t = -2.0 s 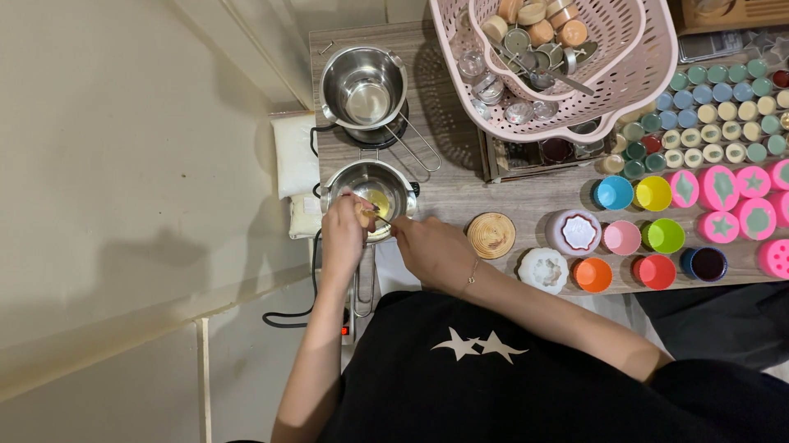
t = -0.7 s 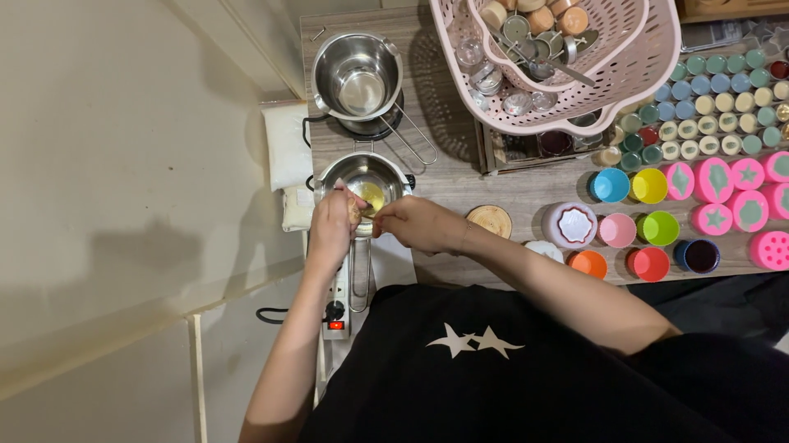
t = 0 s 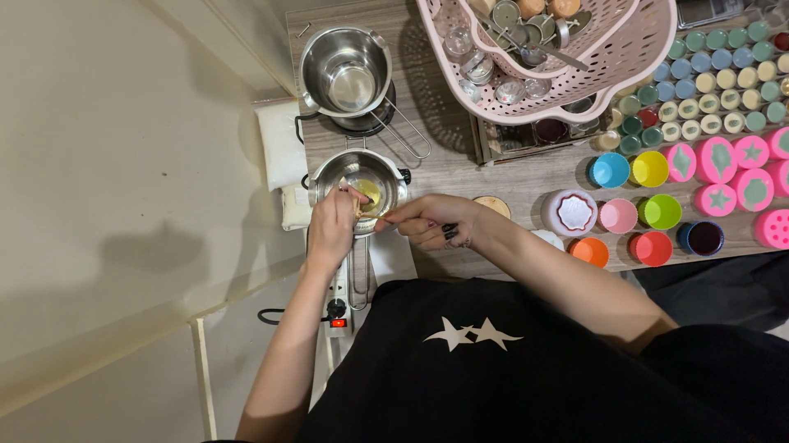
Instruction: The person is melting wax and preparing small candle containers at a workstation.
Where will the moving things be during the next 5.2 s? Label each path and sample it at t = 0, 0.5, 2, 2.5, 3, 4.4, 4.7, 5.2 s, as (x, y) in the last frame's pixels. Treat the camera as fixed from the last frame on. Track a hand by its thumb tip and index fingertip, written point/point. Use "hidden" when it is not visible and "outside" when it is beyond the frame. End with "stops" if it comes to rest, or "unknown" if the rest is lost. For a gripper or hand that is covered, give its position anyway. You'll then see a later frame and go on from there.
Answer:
small gold spoon: (374, 219) (375, 208) (388, 210) (396, 196) (394, 196) (418, 187) (412, 190) (375, 205)
clear plastic tealight cup: (353, 207) (352, 203) (333, 213) (343, 210) (349, 212) hidden (326, 197) (330, 212)
peach wax tealight disc: (355, 207) (355, 201) (365, 200) (371, 187) (368, 187) (358, 208) (368, 205) (368, 205)
left hand: (343, 193)/(360, 201) (341, 181)/(359, 204) (307, 187)/(337, 200) (326, 192)/(342, 184) (342, 188)/(361, 182) (359, 215)/(342, 208) (323, 179)/(330, 182) (311, 196)/(337, 185)
right hand: (392, 216)/(381, 230) (382, 217)/(376, 217) (396, 217)/(391, 230) (403, 206)/(402, 205) (404, 205)/(401, 205) (427, 195)/(423, 199) (423, 199)/(420, 201) (394, 217)/(390, 210)

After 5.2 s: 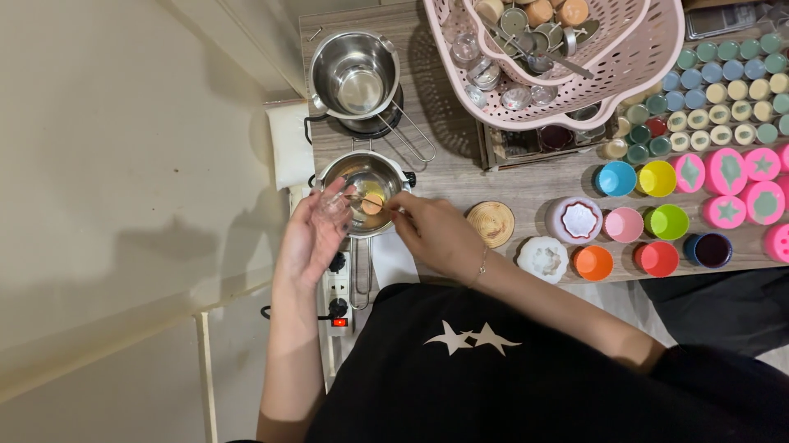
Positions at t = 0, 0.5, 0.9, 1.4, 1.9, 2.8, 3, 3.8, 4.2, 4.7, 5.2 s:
small gold spoon: (377, 203) (362, 204) (361, 204) (359, 203) (383, 193) (374, 189) (431, 184) (494, 208) (493, 210) (528, 235) (529, 226)
clear plastic tealight cup: (333, 209) (339, 212) (337, 206) (338, 199) (327, 197) (366, 207) (396, 235) (489, 225) stops
white paper sheet: (393, 261) (393, 261) (393, 261) (393, 261) (393, 261) (393, 261) (393, 261) (423, 251) (431, 248) (436, 246) (428, 249)
left hand: (314, 193)/(341, 183) (321, 182)/(359, 181) (319, 183)/(353, 172) (317, 183)/(340, 159) (307, 185)/(325, 171) (314, 191)/(377, 175) (363, 219)/(398, 208) (427, 276)/(427, 246) (438, 258)/(433, 231) (442, 269)/(442, 240) (475, 251)/(470, 231)
right hand: (395, 216)/(391, 209) (380, 221)/(366, 204) (379, 226)/(368, 206) (375, 219)/(368, 206) (402, 198)/(388, 196) (378, 205)/(383, 196) (435, 207)/(441, 206) (498, 222)/(506, 219) (496, 217)/(505, 213) (530, 251)/(530, 245) (531, 247)/(534, 234)

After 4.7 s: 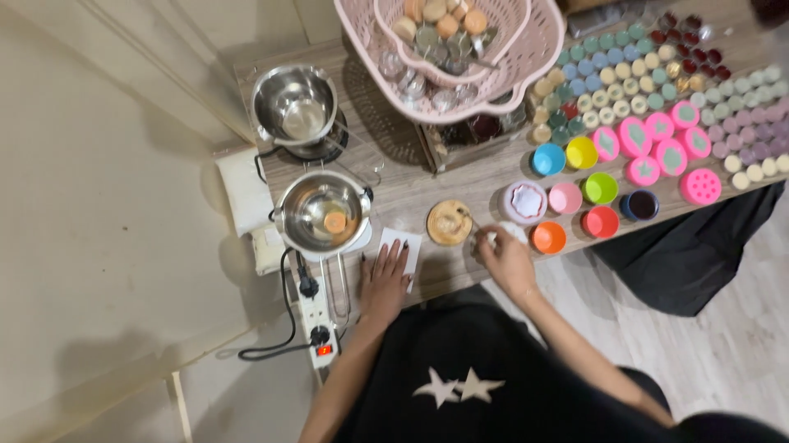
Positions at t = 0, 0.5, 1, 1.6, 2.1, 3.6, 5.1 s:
small gold spoon: (476, 224) (474, 215) (494, 211) (514, 200) (446, 223) (324, 225) (333, 214)
clear plastic tealight cup: hidden hidden hidden hidden (321, 205) (311, 223) (279, 234)
peach wax tealight disc: hidden hidden hidden hidden (307, 213) (320, 224) (313, 220)
left hand: (409, 275)/(404, 248) (427, 245)/(419, 228) (469, 16)/outside (467, 18)/outside (317, 185)/(316, 175) (286, 205)/(312, 212) (262, 204)/(288, 234)
right hand: (480, 238)/(480, 233) (479, 233)/(481, 222) (503, 226)/(500, 219) (525, 217)/(518, 213) (463, 235)/(457, 234) (337, 228)/(334, 240) (359, 227)/(347, 218)

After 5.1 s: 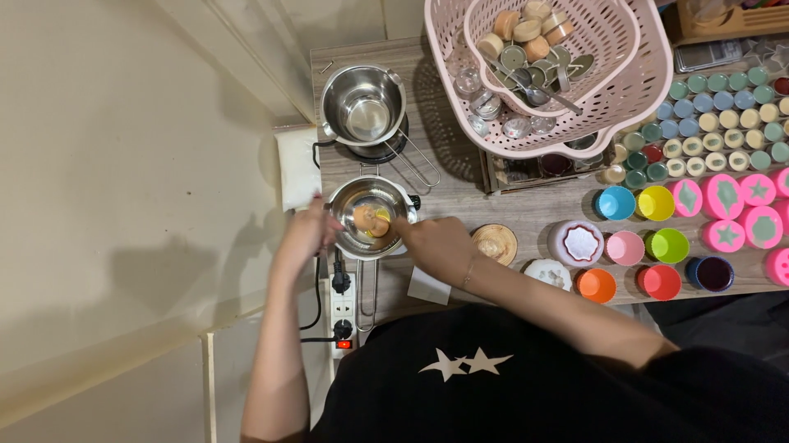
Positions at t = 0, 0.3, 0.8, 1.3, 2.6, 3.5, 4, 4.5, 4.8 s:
small gold spoon: (388, 221) (402, 223) (398, 222) (391, 224) (420, 225) (574, 252) (581, 252) (578, 249) (571, 247)
clear plastic tealight cup: (330, 229) (323, 230) (351, 236) hidden (329, 258) (475, 255) (485, 255) (502, 253) (502, 253)
peach wax tealight disc: (364, 218) (383, 218) (372, 213) (369, 221) (375, 218) stops
left hand: (320, 197)/(339, 230) (313, 204)/(345, 211) (344, 210)/(354, 201) (364, 209)/(373, 227) (280, 239)/(328, 238) (483, 255)/(477, 246) (488, 254)/(475, 241) (593, 141)/(581, 132) (548, 31)/outside
right hand: (412, 240)/(401, 227) (414, 232)/(415, 233) (404, 229)/(399, 234) (403, 230)/(397, 232) (429, 235)/(426, 235) (591, 273)/(581, 268) (598, 273)/(587, 268) (593, 267)/(584, 259) (585, 263)/(575, 259)

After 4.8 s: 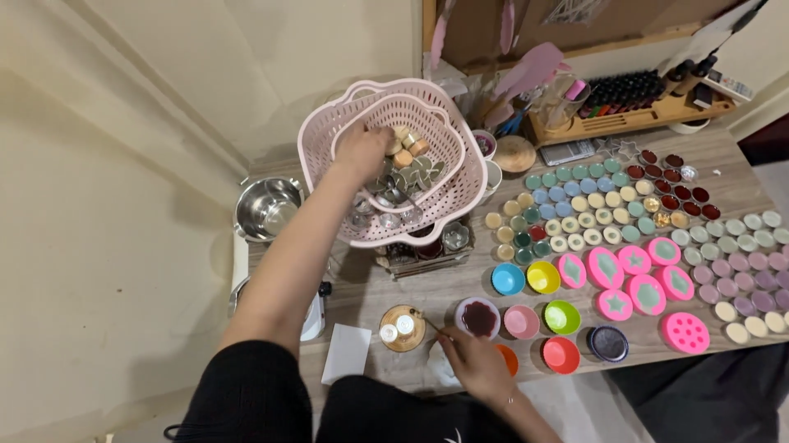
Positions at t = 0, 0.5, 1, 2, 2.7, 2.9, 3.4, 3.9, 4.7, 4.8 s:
small gold spoon: (430, 325) (438, 327) (426, 327) (302, 325) (258, 346) (258, 343) (256, 336) (261, 330) (278, 321) (281, 318)
clear plastic tealight cup: hidden hidden hidden (235, 357) (243, 340) (245, 338) (252, 327) (257, 326) (241, 327) (231, 334)
peach wax tealight disc: hidden hidden hidden (233, 357) (240, 341) (243, 338) (252, 327) (256, 326) (249, 318) (256, 315)
left hand: (374, 156)/(392, 132) (386, 172)/(400, 135) (395, 167)/(408, 134) (212, 355)/(243, 336) (213, 326)/(255, 326) (219, 324)/(252, 325) (231, 318)/(251, 319) (235, 308)/(259, 315) (233, 302)/(249, 336) (221, 304)/(245, 333)
right hand: (439, 340)/(438, 337) (444, 340)/(444, 336) (437, 341)/(435, 335) (310, 338)/(315, 335) (264, 357)/(272, 356) (266, 353)/(272, 353) (264, 344)/(269, 348) (266, 334)/(272, 339) (297, 333)/(289, 325) (298, 329)/(296, 323)

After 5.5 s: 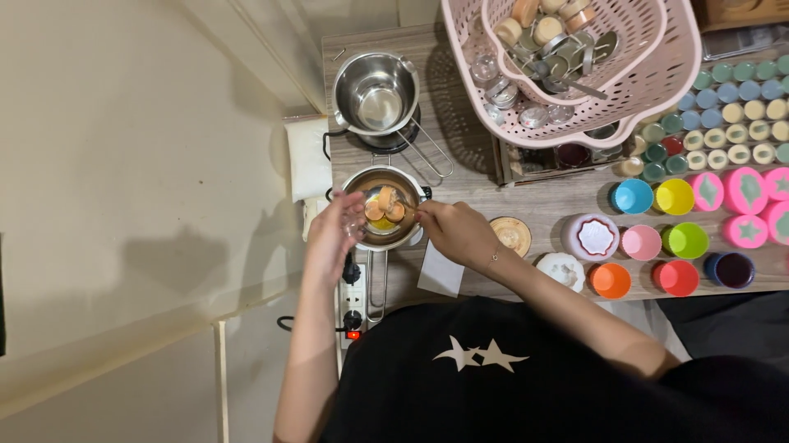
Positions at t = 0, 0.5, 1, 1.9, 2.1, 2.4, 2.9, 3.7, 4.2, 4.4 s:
small gold spoon: (411, 208) (404, 207) (400, 212) (432, 205) (424, 205) (418, 208) (565, 200) (600, 223) stops
clear plastic tealight cup: (353, 228) hidden hidden (333, 199) (312, 220) (333, 238) (469, 257) (493, 232) (519, 213) (532, 204)
peach wax tealight disc: (387, 198) (380, 199) (378, 207) (383, 218) stops
left hand: (338, 196)/(362, 195) (386, 204)/(391, 203) (381, 208)/(388, 210) (358, 198)/(350, 177) (299, 206)/(315, 188) (315, 229)/(334, 204) (479, 259)/(481, 258) (495, 228)/(489, 215) (514, 230)/(508, 213) (522, 227)/(519, 215)
right hand: (419, 214)/(419, 218) (414, 215)/(410, 217) (413, 222)/(409, 221) (439, 216)/(440, 216) (432, 222)/(438, 219) (431, 219)/(434, 212) (579, 227)/(576, 215) (629, 246)/(619, 234) (628, 248)/(617, 235) (630, 241)/(618, 231)

